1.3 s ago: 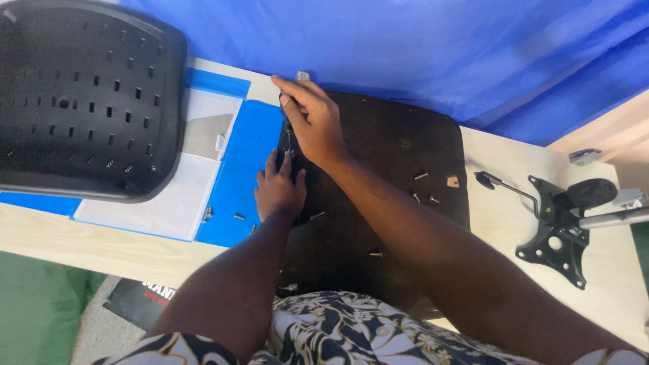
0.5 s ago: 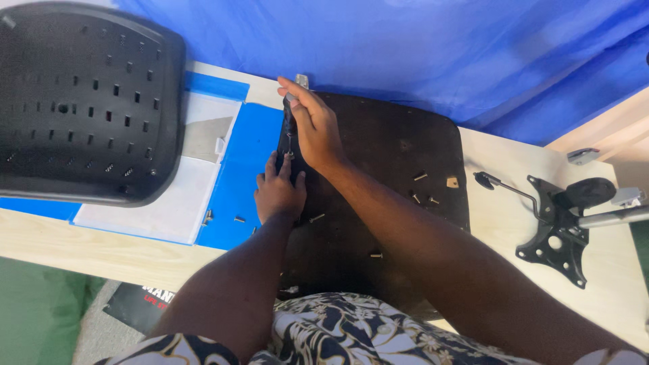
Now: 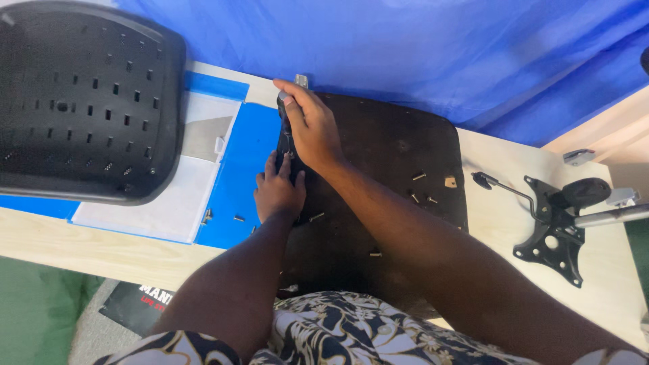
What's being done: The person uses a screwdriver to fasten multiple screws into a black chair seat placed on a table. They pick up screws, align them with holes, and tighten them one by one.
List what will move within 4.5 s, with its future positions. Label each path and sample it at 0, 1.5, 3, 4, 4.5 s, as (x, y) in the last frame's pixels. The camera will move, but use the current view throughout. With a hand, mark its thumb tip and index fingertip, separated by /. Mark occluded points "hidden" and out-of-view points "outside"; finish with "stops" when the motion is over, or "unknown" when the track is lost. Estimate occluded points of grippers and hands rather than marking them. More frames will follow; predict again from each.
right hand: (286, 97)/(279, 81) (281, 109)/(271, 89) (286, 102)/(279, 79) (296, 100)/(288, 77) (289, 104)/(283, 85)

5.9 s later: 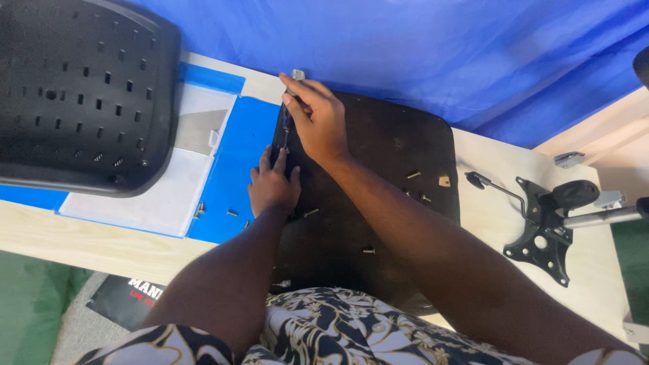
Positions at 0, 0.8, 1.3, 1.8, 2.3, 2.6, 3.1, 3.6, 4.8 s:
screwdriver with dark red and black handle: (288, 116) (289, 115) (295, 126) (299, 128) (299, 133) (303, 133) (299, 133) (313, 149) (427, 187)
small silver screw: (285, 150) (285, 152) (285, 152) (283, 151) (280, 151) (281, 152) (281, 152) (283, 153) (300, 159)
left hand: (297, 172)/(283, 150) (297, 172)/(283, 150) (298, 172)/(284, 150) (299, 172)/(285, 150) (298, 173)/(283, 150) (300, 173)/(285, 150) (300, 172)/(285, 149) (299, 171)/(284, 149) (295, 156)/(291, 147)
right hand: (288, 95)/(283, 74) (277, 111)/(289, 102) (299, 134)/(303, 119) (305, 129)/(308, 113) (305, 131)/(312, 120) (304, 126)/(313, 128) (307, 131)/(306, 120) (314, 149)/(330, 151) (417, 208)/(425, 208)

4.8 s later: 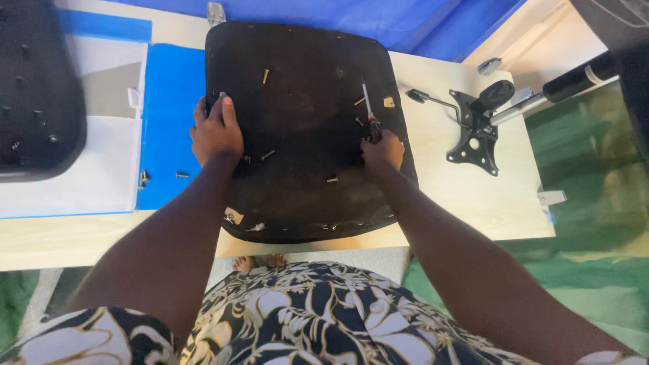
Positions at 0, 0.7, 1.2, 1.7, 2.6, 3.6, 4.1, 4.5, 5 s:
screwdriver with dark red and black handle: (372, 119) (423, 149) (394, 157) (373, 165) (406, 149) (406, 164) (400, 162) stops
left hand: (228, 103)/(223, 96) (273, 120)/(252, 94) (364, 178)/(364, 165) (367, 192)/(368, 180) (370, 190)/(367, 185) (368, 193)/(363, 189) stops
right hand: (365, 142)/(373, 141) (400, 176)/(407, 168) (381, 183)/(390, 178) (371, 186)/(380, 179) (411, 156)/(426, 142) (405, 158)/(418, 135) (412, 146)/(408, 123) (400, 144)/(400, 118) (400, 151)/(398, 128)

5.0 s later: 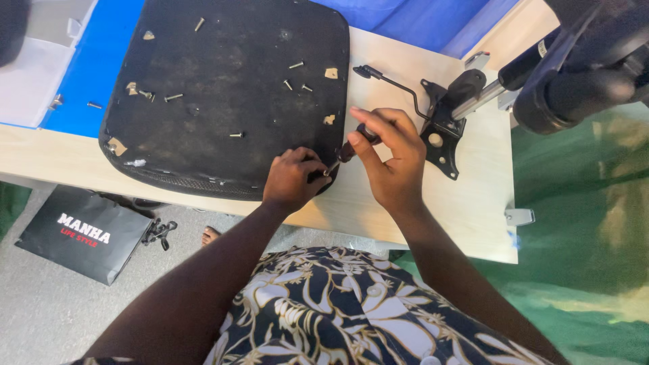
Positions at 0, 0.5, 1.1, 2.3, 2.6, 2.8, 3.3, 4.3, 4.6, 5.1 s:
right hand: (354, 134)/(354, 107) (349, 130)/(346, 101) (351, 133)/(346, 104) (353, 129)/(344, 105) (341, 133)/(343, 109) (361, 129)/(349, 104) (358, 131)/(349, 108) (351, 133)/(345, 111) (365, 132)/(357, 104) (359, 130)/(355, 103)

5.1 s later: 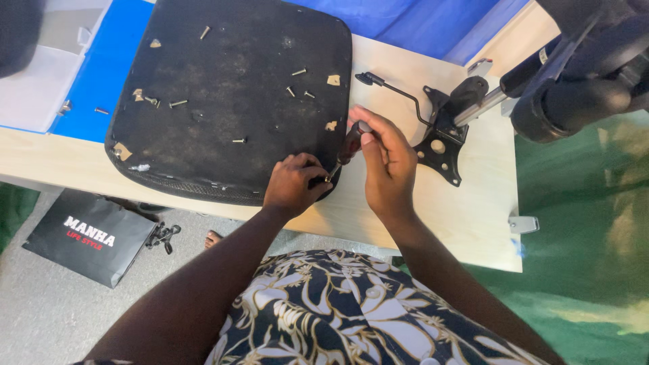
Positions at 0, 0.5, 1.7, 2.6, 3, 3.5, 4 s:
right hand: (362, 136)/(358, 110) (359, 135)/(355, 111) (356, 138)/(346, 117) (355, 142)/(347, 117) (349, 145)/(343, 122) (351, 142)/(347, 116) (361, 140)/(350, 113)

